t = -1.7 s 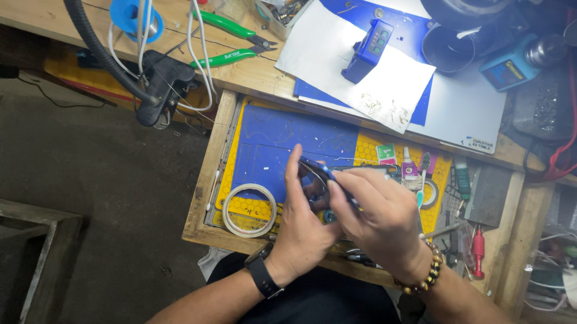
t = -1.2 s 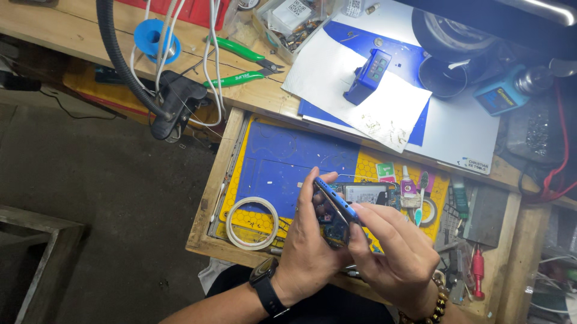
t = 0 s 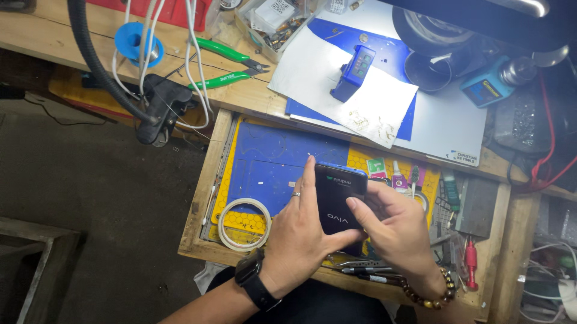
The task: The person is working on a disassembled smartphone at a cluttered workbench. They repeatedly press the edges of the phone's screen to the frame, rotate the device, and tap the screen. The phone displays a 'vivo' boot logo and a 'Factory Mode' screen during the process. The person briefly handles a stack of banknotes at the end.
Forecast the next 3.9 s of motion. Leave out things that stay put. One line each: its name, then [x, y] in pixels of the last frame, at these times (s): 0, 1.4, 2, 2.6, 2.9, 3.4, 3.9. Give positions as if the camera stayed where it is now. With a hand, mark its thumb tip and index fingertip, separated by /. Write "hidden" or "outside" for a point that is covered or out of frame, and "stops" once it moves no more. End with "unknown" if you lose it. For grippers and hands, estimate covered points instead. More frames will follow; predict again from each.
blue vivo smartphone: [341, 205] [343, 200] [347, 228] [338, 225] [349, 223] [364, 225] [356, 227]
left hand: [362, 235]/[306, 155] [315, 182]/[318, 172] [328, 240]/[333, 231] [328, 235]/[332, 219] [336, 236]/[339, 223] [353, 238]/[353, 223] [343, 233]/[348, 225]
right hand: [352, 204]/[347, 187] [376, 213]/[372, 195] [372, 209]/[371, 190] [348, 208]/[348, 189] [350, 217]/[349, 200] [369, 222]/[372, 202] [352, 231]/[353, 216]

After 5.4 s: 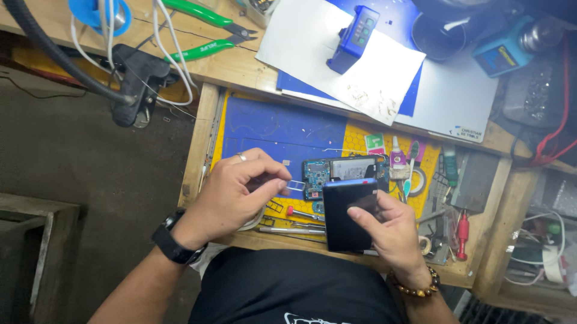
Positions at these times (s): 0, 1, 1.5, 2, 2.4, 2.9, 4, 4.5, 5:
blue vivo smartphone: [351, 214] [332, 213] [333, 215] [334, 213] [330, 212] [326, 211] [336, 223] [329, 203] [306, 171]
small SIM card tray: [295, 185] [302, 193] [303, 196] [305, 186] [306, 185] hidden hidden hidden hidden
left hand: [279, 182]/[286, 180] [288, 190]/[294, 185] [291, 193]/[296, 189] [300, 191]/[302, 172] [303, 201]/[300, 175] [305, 199]/[301, 179] [311, 228]/[306, 208] [318, 213]/[317, 185] [290, 160]/[302, 152]
right hand: [354, 212]/[351, 202] [333, 215]/[330, 206] [334, 218]/[332, 208] [333, 215]/[332, 209] [333, 214]/[329, 201] [330, 209]/[325, 194] [338, 228]/[340, 214] [334, 195]/[331, 176] [315, 198]/[315, 172]

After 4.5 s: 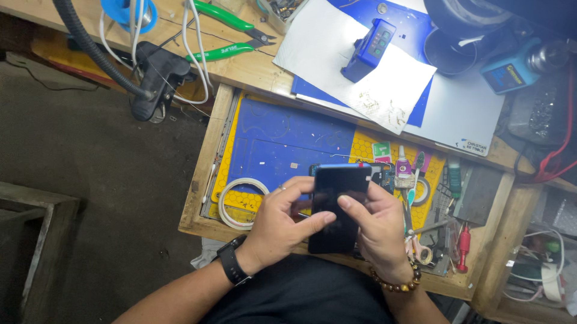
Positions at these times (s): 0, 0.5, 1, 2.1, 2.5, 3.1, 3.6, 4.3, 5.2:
blue vivo smartphone: [338, 208] [317, 176] [314, 181] [309, 179] [309, 178] [311, 181] [311, 182] [314, 181] [320, 182]
left hand: [328, 218]/[327, 190] [302, 164]/[314, 157] [277, 157]/[324, 156] [313, 172]/[313, 150] [313, 171]/[312, 150] [316, 174]/[319, 153] [316, 175]/[316, 153] [317, 173]/[321, 151] [328, 178]/[314, 134]
right hand: [343, 200]/[341, 181] [324, 202]/[325, 177] [324, 211]/[343, 173] [319, 213]/[338, 181] [317, 214]/[339, 174] [329, 210]/[342, 182] [328, 209]/[341, 182] [339, 208]/[337, 190] [333, 223]/[340, 190]

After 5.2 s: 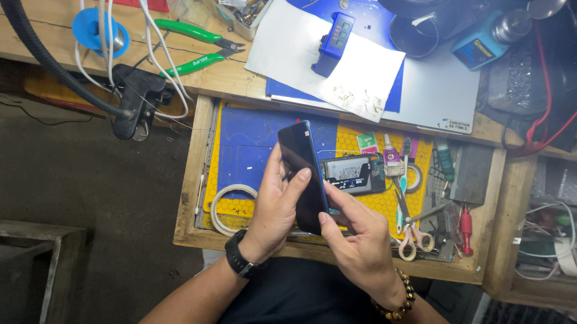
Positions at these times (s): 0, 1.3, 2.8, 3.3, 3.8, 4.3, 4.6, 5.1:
left hand: [309, 172]/[294, 132] [328, 194]/[284, 143] [327, 194]/[290, 147] [326, 194]/[287, 145] [325, 194]/[287, 145] [325, 195]/[291, 147] [325, 194]/[289, 146] [312, 183]/[282, 143]
right hand: [321, 217]/[324, 183] [329, 204]/[337, 180] [329, 205]/[330, 183] [330, 205]/[330, 185] [328, 206]/[329, 184] [329, 207]/[328, 185] [330, 207]/[335, 182] [344, 225]/[329, 196]

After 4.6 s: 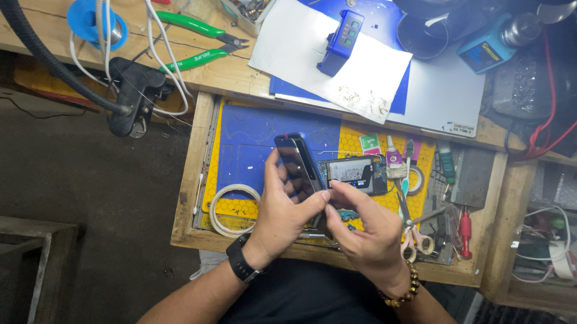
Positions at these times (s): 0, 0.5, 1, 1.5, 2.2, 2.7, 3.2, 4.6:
left hand: [325, 195]/[288, 145] [311, 183]/[281, 142] [310, 180]/[277, 139] [313, 182]/[283, 134] [316, 179]/[290, 135] [315, 179]/[287, 133] [317, 180]/[291, 136] [327, 199]/[294, 140]
right hand: [329, 208]/[335, 183] [343, 226]/[328, 196] [337, 225]/[329, 195] [333, 226]/[327, 197] [334, 224]/[332, 201] [336, 225]/[333, 202] [334, 225]/[333, 204] [329, 211]/[330, 191]

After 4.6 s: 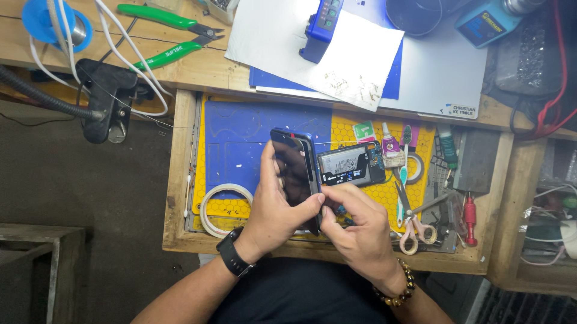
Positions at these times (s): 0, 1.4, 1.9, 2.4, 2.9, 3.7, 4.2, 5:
right hand: [324, 208]/[324, 187] [323, 197]/[325, 190] [321, 200]/[326, 182] [324, 197]/[327, 185] [322, 201]/[328, 178] [325, 202]/[330, 179] [325, 189]/[328, 166] [327, 188]/[329, 172]

